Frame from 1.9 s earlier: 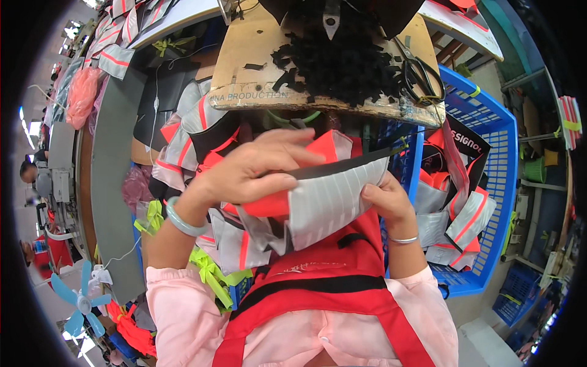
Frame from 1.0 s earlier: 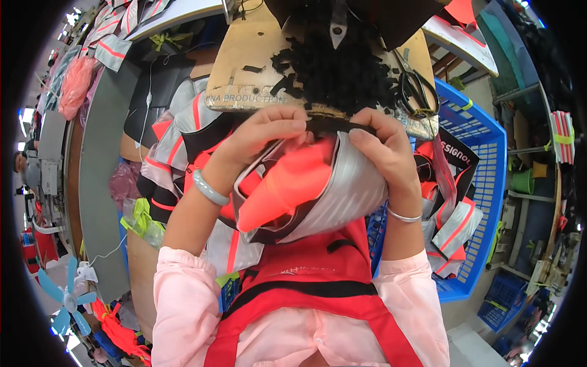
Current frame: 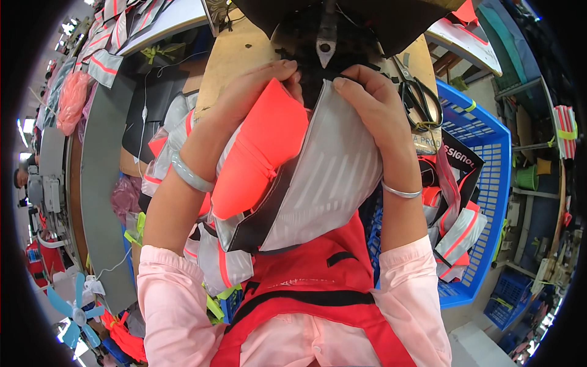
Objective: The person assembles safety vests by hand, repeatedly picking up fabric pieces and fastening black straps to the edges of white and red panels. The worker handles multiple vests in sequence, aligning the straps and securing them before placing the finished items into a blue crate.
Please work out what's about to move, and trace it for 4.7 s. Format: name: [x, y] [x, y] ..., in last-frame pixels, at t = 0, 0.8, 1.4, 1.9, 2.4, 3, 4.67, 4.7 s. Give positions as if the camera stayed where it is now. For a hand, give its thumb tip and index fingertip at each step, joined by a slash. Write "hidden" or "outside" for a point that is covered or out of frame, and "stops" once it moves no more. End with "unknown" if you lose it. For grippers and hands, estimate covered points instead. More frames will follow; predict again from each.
grey and red vest piece with black zipper panel: [295, 170] [297, 179] [309, 248] [299, 201] [295, 173] [290, 167] stops
left hand: [289, 63]/[294, 77] [287, 79]/[287, 92] [330, 203]/[324, 191] [298, 129]/[290, 118] [296, 87]/[289, 83] [292, 86]/[287, 84] [293, 87]/[293, 82] [292, 83]/[293, 79]
right hand: [339, 83]/[337, 87] [355, 108]/[349, 110] [335, 187]/[344, 185] [357, 105]/[352, 116] [352, 69]/[349, 77] [380, 59]/[371, 73] [338, 99]/[339, 96] [336, 96]/[337, 92]

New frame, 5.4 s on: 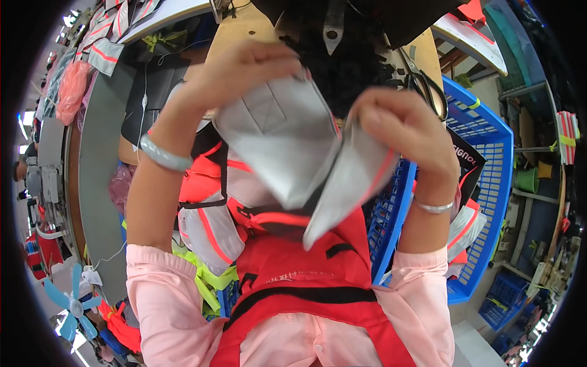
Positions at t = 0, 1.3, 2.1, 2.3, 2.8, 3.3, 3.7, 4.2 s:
grey and red vest piece with black zipper panel: [298, 161] [305, 161] [311, 218] [301, 215] [292, 172] [291, 161] [292, 168] [302, 190]
left hand: [297, 68]/[299, 70] [312, 59]/[310, 53] [299, 182]/[305, 172] [292, 173]/[299, 162] [296, 61]/[295, 74] [292, 41]/[295, 48] [294, 56]/[295, 63] [313, 115]/[310, 118]
right hand: [366, 108]/[357, 109] [375, 48]/[363, 51] [331, 163]/[334, 152] [350, 169]/[347, 160] [354, 78]/[353, 79] [353, 58]/[351, 61] [355, 75]/[355, 76] [362, 129]/[363, 120]

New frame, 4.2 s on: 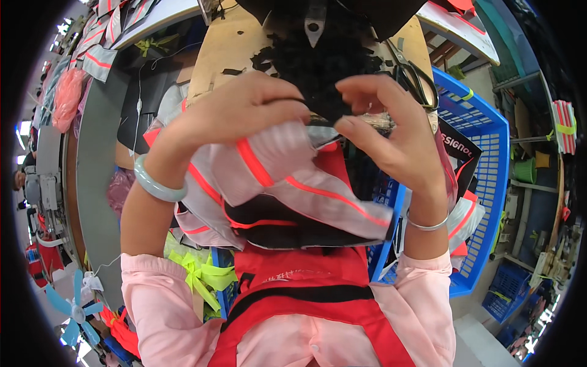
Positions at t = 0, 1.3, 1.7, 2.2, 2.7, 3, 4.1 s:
grey and red vest piece with black zipper panel: [289, 183] [293, 151] [288, 202] [320, 205] [321, 176] [319, 161] hidden
grey vest piece with red stripes: [202, 206] [202, 206] [202, 206] [235, 218] [228, 158] [227, 141] [243, 172]
left hand: [296, 108]/[294, 112] [294, 58]/[292, 48] [318, 107]/[302, 103] [268, 176]/[269, 160] [266, 73]/[266, 76] [264, 53]/[267, 57] [291, 102]/[286, 90]
right hand: [343, 117]/[345, 109] [336, 38]/[326, 46] [280, 157]/[271, 139] [330, 153]/[330, 147] [336, 70]/[336, 78] [329, 54]/[329, 58] unknown

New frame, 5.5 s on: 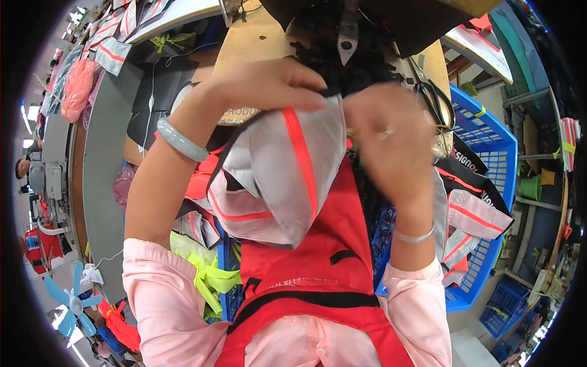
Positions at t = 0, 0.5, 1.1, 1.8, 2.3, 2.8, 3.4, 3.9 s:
grey vest piece with red stripes: [280, 170] [284, 222] [311, 208] [315, 155] [309, 180] [308, 161] [297, 152] [291, 193]
left hand: [320, 105]/[315, 96] [329, 170]/[333, 172] [302, 151]/[313, 136] [311, 60]/[312, 62] [321, 99]/[317, 94] [329, 85]/[319, 74] [320, 72]/[318, 67] [334, 168]/[343, 145]
right hand: [349, 116]/[347, 112] [305, 191]/[305, 179] [370, 151]/[369, 144] [375, 70]/[368, 78] [365, 104]/[357, 107] [360, 75]/[354, 82] [386, 72]/[378, 74] [312, 178]/[311, 172]

